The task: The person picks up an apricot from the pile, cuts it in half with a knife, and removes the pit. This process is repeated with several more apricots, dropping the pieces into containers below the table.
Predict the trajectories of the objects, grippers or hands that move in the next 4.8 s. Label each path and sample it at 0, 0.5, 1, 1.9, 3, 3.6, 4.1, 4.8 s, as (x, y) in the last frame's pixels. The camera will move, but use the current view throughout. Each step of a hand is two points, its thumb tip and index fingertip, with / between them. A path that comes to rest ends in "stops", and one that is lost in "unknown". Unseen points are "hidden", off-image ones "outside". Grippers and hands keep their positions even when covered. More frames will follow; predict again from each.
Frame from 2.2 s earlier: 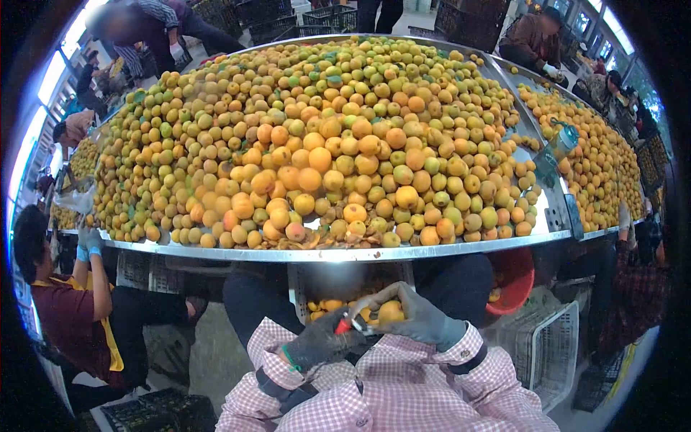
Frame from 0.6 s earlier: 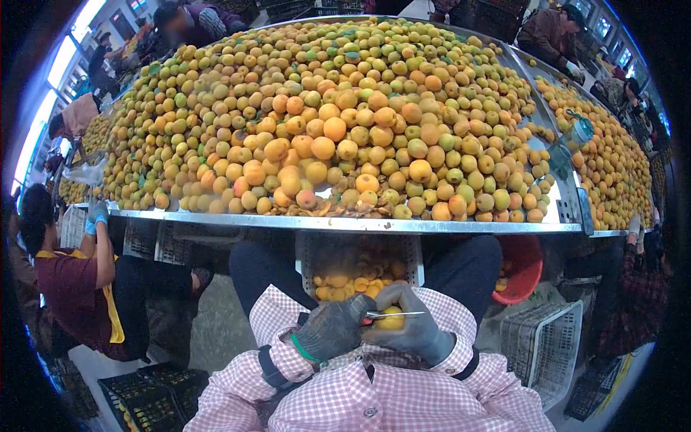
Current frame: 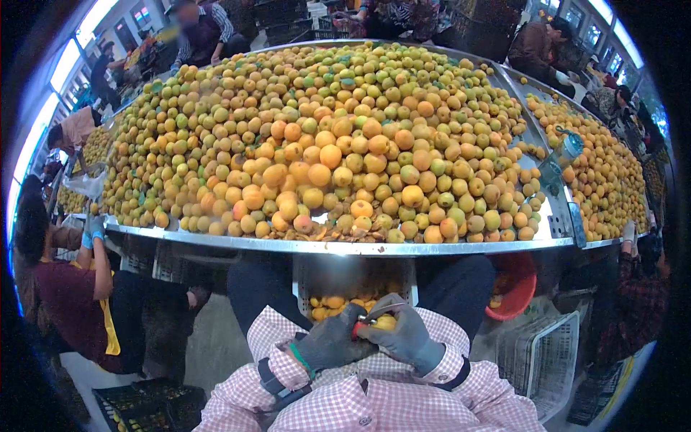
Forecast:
red-handled curved knife: (364, 321) (365, 321) (362, 315) (312, 281) (360, 311) (359, 308) (364, 331) (369, 335)
yellow-orange apricot: (384, 323) (383, 325) (379, 318) (452, 166) (387, 312) (409, 298) (397, 317) (382, 329)
left hand: (372, 348)/(360, 320) (367, 345)/(357, 322) (369, 339)/(361, 321) (326, 298)/(322, 282) (355, 329)/(359, 310) (362, 323)/(350, 305) (363, 342)/(359, 324) (359, 343)/(362, 329)
right hand: (359, 335)/(370, 319) (361, 340)/(371, 317) (361, 333)/(368, 302) (436, 164)/(441, 137) (378, 310)/(376, 297) (391, 321)/(395, 286) (374, 343)/(379, 306) (359, 358)/(369, 316)

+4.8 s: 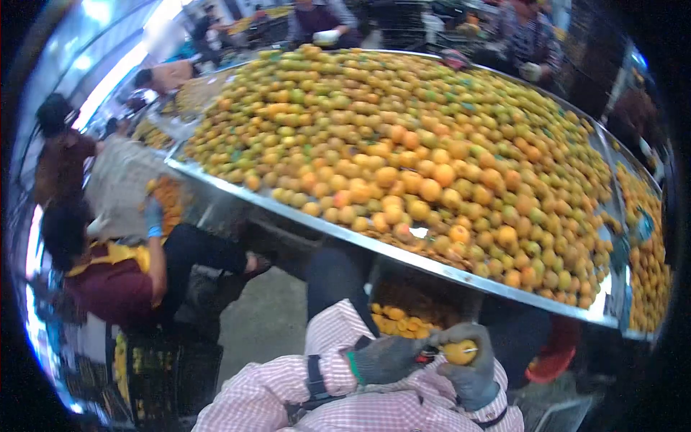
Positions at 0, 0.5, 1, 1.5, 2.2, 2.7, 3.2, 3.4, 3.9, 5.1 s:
red-handled curved knife: (435, 354) (439, 338) (433, 335) (439, 337) (434, 324) (423, 307) (437, 344) (435, 354) (438, 350) (396, 285)
yellow-orange apricot: (460, 352) (456, 336) (452, 332) (463, 331) (457, 316) (488, 301) (444, 344) (442, 351) (446, 349) (409, 310)
left hand: (425, 359)/(430, 348) (437, 356)/(437, 341) (434, 351)/(437, 327) (436, 352)/(444, 329) (435, 337)/(432, 316) (436, 326)/(429, 306) (441, 361)/(454, 316) (428, 365)/(455, 332) (443, 367)/(467, 332) (396, 292)/(422, 300)
right hand: (429, 373)/(452, 336) (455, 356)/(453, 308) (448, 347)/(451, 306) (461, 348)/(449, 310) (456, 324)/(453, 295) (496, 297)/(486, 290) (443, 337)/(435, 329) (433, 343)/(434, 335) (425, 347)/(435, 330) (468, 295)/(448, 307)

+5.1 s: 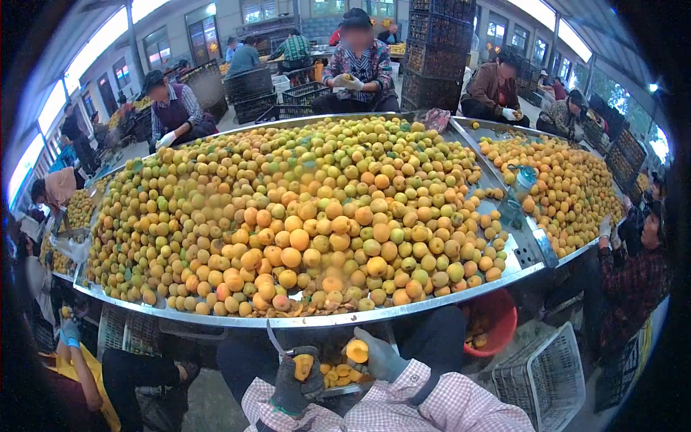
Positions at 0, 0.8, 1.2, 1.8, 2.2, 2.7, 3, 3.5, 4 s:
yellow-orange apricot: (303, 366) (312, 367) (336, 366) (344, 390) (342, 377) (337, 383) (337, 386) (336, 393) (336, 395)
left hand: (282, 357)/(312, 354) (299, 359)/(318, 357) (313, 355)/(300, 331) (313, 357)/(318, 352) (296, 332)/(291, 319) (286, 330)/(296, 336) (285, 339)/(299, 344) (296, 361)/(303, 363) (292, 360)/(298, 363)
right hand: (356, 332)/(345, 349) (326, 367)/(321, 351) (338, 367)/(338, 353) (338, 400)/(324, 385) (325, 379)/(329, 371) (326, 392)/(327, 377) (326, 395)/(328, 376) (328, 403)/(323, 387) (327, 403)/(325, 386)

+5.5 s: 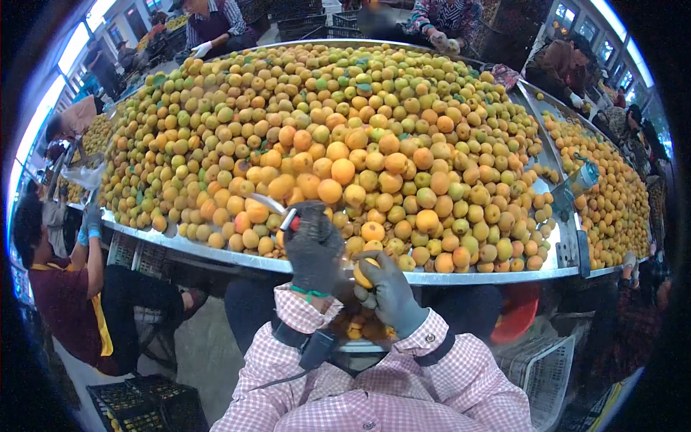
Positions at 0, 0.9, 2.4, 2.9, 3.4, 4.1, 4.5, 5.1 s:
red-handled curved knife: (288, 218) (302, 295) (377, 340) (373, 341) (364, 347) (374, 340) (360, 312) (372, 350)
yellow-orange apricot: (428, 220) hidden (390, 350) (393, 345) (387, 351) (387, 346) (397, 326) (408, 343)
left hand: (327, 219)/(324, 217) (326, 298)/(327, 302) (363, 354)/(359, 338) (375, 372)/(374, 350) (364, 370)/(360, 352) (378, 362)/(374, 345) (375, 343)/(360, 313) (374, 367)/(365, 341)
right hand: (363, 264)/(357, 264) (421, 236)/(420, 217) (373, 358)/(372, 339) (377, 352)/(378, 338) (371, 371)/(375, 337) (372, 353)/(383, 329) (392, 337)/(392, 310) (398, 364)/(402, 324)

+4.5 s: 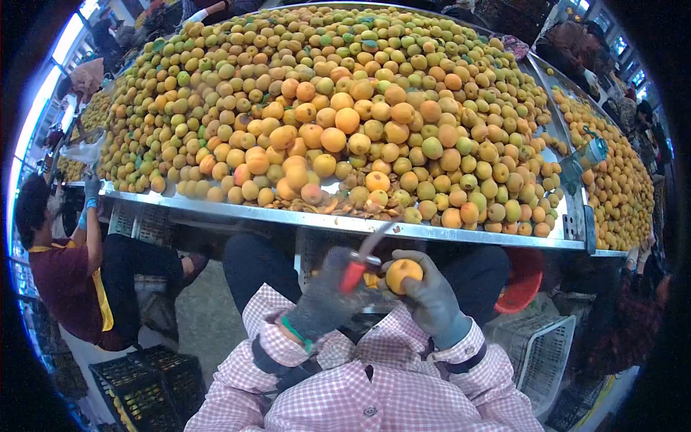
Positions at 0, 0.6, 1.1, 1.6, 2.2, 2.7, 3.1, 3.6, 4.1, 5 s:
red-handled curved knife: (364, 259) (377, 304) (377, 310) (380, 302) (376, 290) (377, 280) (378, 279) (375, 283) (335, 280) (405, 327)
yellow-orange apricot: (404, 276) (417, 293) (411, 300) (409, 290) (402, 272) (404, 264) (405, 262) (398, 267) (414, 254) (388, 334)
left hand: (380, 296)/(364, 261) (378, 323)/(368, 294) (376, 321)/(368, 305) (383, 321)/(380, 299) (390, 314)/(381, 297) (377, 301)/(369, 280) (371, 299)/(365, 277) (370, 300)/(362, 279) (358, 297)/(348, 280) (394, 352)/(406, 299)
right hand: (399, 289)/(399, 260) (406, 318)/(410, 273) (394, 325)/(408, 283) (387, 317)/(392, 266) (410, 287)/(397, 245) (382, 285)/(401, 239) (410, 268)/(404, 240) (387, 280)/(389, 256) (424, 256)/(406, 247) (406, 303)/(381, 308)

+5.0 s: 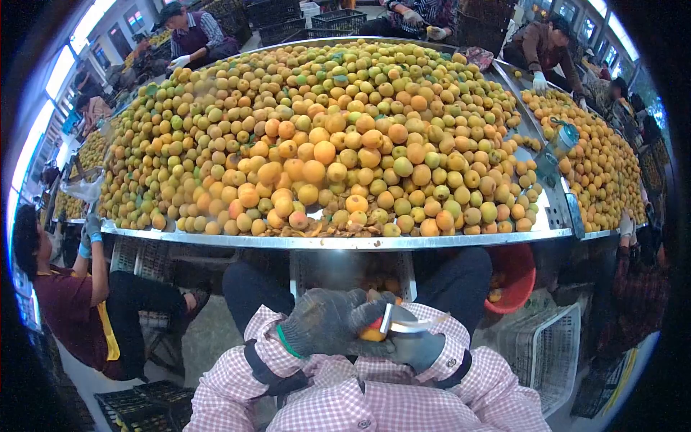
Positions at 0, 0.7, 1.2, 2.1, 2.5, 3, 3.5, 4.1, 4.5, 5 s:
red-handled curved knife: (387, 322) (372, 326) (349, 307) (339, 292) (368, 315) (315, 263) (321, 270) (335, 294) (334, 306) (342, 328)
yellow-orange apricot: (373, 332) (362, 332) (365, 317) (365, 308) (360, 324) (354, 299) (379, 314) (362, 329) (356, 339) (362, 338)
left hand: (380, 347)/(383, 296) (370, 341)/(362, 302) (386, 342)/(369, 302) (385, 329)/(365, 290) (373, 338)/(365, 301) (334, 290)/(341, 280) (346, 286)/(344, 268) (360, 311)/(368, 295) (361, 325)/(375, 304) (373, 336)/(387, 311)
right hand: (386, 303)/(364, 308) (366, 289)/(342, 300) (360, 305)/(363, 294) (353, 318)/(363, 285) (362, 318)/(360, 297) (365, 292)/(365, 270) (372, 317)/(366, 298) (359, 319)/(343, 316) (347, 331)/(334, 324) (352, 333)/(337, 318)

